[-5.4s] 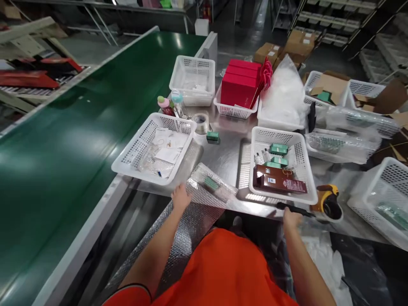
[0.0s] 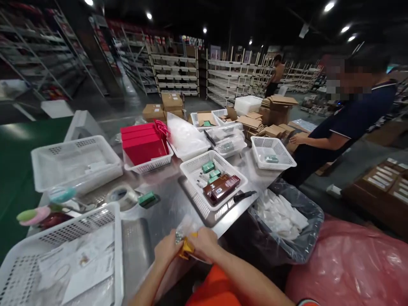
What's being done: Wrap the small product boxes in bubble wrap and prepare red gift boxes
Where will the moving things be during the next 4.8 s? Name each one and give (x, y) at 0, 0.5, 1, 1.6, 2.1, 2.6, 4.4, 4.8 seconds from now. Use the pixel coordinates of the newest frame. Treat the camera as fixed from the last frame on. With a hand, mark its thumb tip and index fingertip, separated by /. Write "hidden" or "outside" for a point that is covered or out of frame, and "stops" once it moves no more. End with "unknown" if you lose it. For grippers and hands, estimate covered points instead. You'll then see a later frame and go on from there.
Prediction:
bubble-wrapped green box bundle: (182, 234) (183, 222) (185, 208) (204, 182) (210, 162) (222, 152) (195, 160) (195, 160)
yellow and black tape dispenser: hidden (219, 203) (252, 174) (248, 175) stops

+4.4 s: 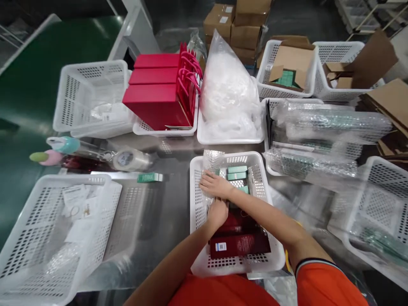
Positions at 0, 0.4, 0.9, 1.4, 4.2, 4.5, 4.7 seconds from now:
bunch of small green boxes: (240, 190) (237, 193) (235, 185) (234, 183) (119, 283) outside outside
right hand: (206, 186)/(201, 189) (243, 191)/(239, 189) (243, 186)/(239, 182) (240, 183)/(236, 178) (107, 298)/(122, 274) outside outside

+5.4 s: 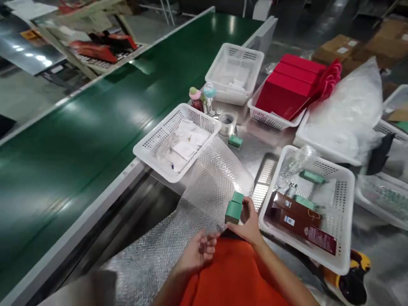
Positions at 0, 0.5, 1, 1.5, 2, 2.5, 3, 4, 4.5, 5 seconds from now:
long bubble wrap sheet: (191, 212) (200, 209) (202, 202) stops
bunch of small green boxes: (235, 207) (224, 210) (238, 186) (232, 171) (232, 173) (232, 172) (239, 164) (235, 171) (230, 175) (233, 174)
left hand: (207, 228)/(214, 235) (204, 203)/(202, 190) (219, 207)/(222, 189) (215, 211)/(219, 191) (215, 210)/(219, 191) unknown
right hand: (226, 218)/(237, 199) (219, 224)/(227, 212) (236, 191)/(243, 188) (231, 180)/(240, 170) (234, 181)/(240, 170) (231, 178)/(236, 171) (239, 168)/(243, 163) (236, 178)/(240, 169) (234, 183)/(238, 173) (235, 182)/(239, 172)

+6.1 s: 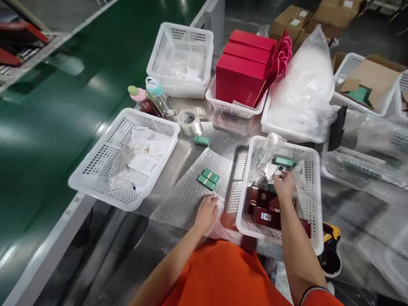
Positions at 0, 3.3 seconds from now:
long bubble wrap sheet: (185, 202) (174, 212)
small silver sample tubes: (278, 176) (206, 179)
left hand: (215, 204)/(219, 198) (202, 186)/(203, 188)
right hand: (273, 174)/(280, 170) (209, 177)/(210, 167)

